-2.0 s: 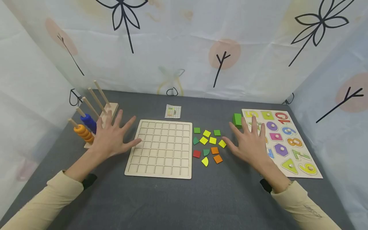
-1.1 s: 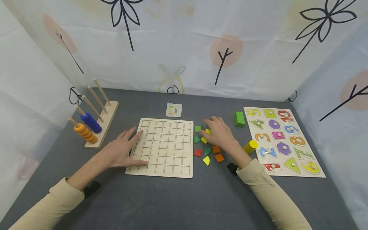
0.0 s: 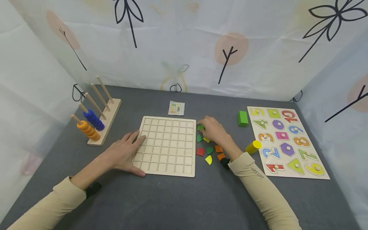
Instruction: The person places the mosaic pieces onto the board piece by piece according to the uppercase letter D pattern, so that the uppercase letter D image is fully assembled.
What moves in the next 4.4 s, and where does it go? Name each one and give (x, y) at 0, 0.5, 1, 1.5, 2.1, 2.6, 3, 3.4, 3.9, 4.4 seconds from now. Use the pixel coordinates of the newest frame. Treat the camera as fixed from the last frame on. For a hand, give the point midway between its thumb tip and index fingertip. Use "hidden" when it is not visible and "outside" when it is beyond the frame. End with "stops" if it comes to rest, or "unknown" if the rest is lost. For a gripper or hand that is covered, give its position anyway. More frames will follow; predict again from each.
light green square tile: (200, 128) (194, 125) (175, 125) (158, 127) (151, 128) stops
right hand: (198, 128) (192, 125) (172, 125) (155, 126) (150, 128) (151, 129) (151, 129) (152, 129) (152, 129) (160, 124)

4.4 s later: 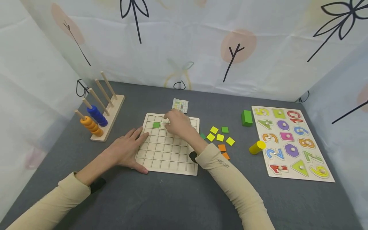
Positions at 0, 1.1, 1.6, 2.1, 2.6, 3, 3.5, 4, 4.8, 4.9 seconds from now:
light green square tile: (225, 130) hidden (224, 128) (225, 129) (223, 129) (222, 129) (221, 127) (215, 124) (196, 122) (192, 122)
right hand: (164, 122) (215, 124) (221, 129) (221, 129) (220, 130) (219, 130) (217, 128) (211, 125) (192, 122) (188, 122)

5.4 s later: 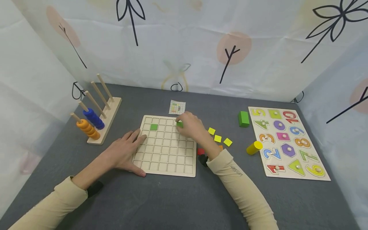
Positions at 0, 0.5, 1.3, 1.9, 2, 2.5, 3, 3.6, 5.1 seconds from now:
light green square tile: (179, 125) (171, 125) (161, 126) stops
right hand: (176, 125) (167, 125) (159, 127) (157, 128) (157, 128) (159, 127) (158, 128) (165, 125) (211, 129)

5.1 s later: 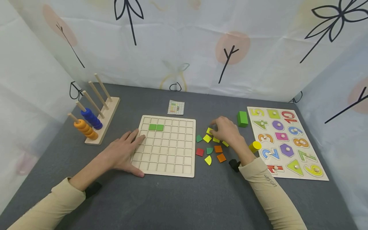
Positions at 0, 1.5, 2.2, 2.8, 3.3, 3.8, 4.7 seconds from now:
yellow square tile: (209, 131) (207, 130) (204, 129) (190, 127) (176, 127) (168, 127) (166, 128)
right hand: (210, 129) (203, 131) (200, 131) (186, 127) (172, 127) (164, 128) (164, 127)

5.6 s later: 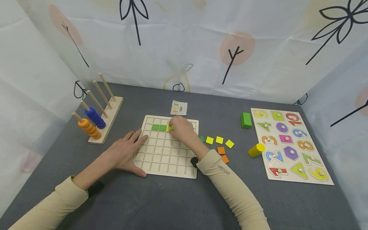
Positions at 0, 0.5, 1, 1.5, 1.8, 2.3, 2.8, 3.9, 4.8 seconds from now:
dark green quarter-circle tile: (202, 139) (202, 139) (202, 139) (202, 139) (202, 140) (204, 139) (203, 140) (201, 136) (180, 136)
right hand: (168, 128) (175, 127) (191, 130) (197, 140) (199, 142) (200, 141) (199, 141) (197, 140) (177, 138)

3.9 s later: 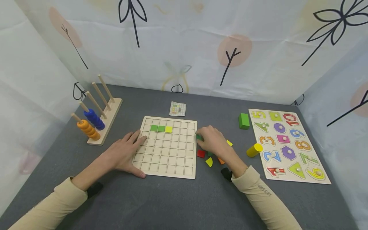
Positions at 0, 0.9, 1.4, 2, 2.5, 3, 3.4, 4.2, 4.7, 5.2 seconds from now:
dark green quarter-circle tile: (199, 137) (178, 136) (175, 136) stops
right hand: (196, 141) (176, 138) (172, 138) (172, 138) (173, 139) (180, 139) (193, 144) (199, 155) (197, 157) (197, 156)

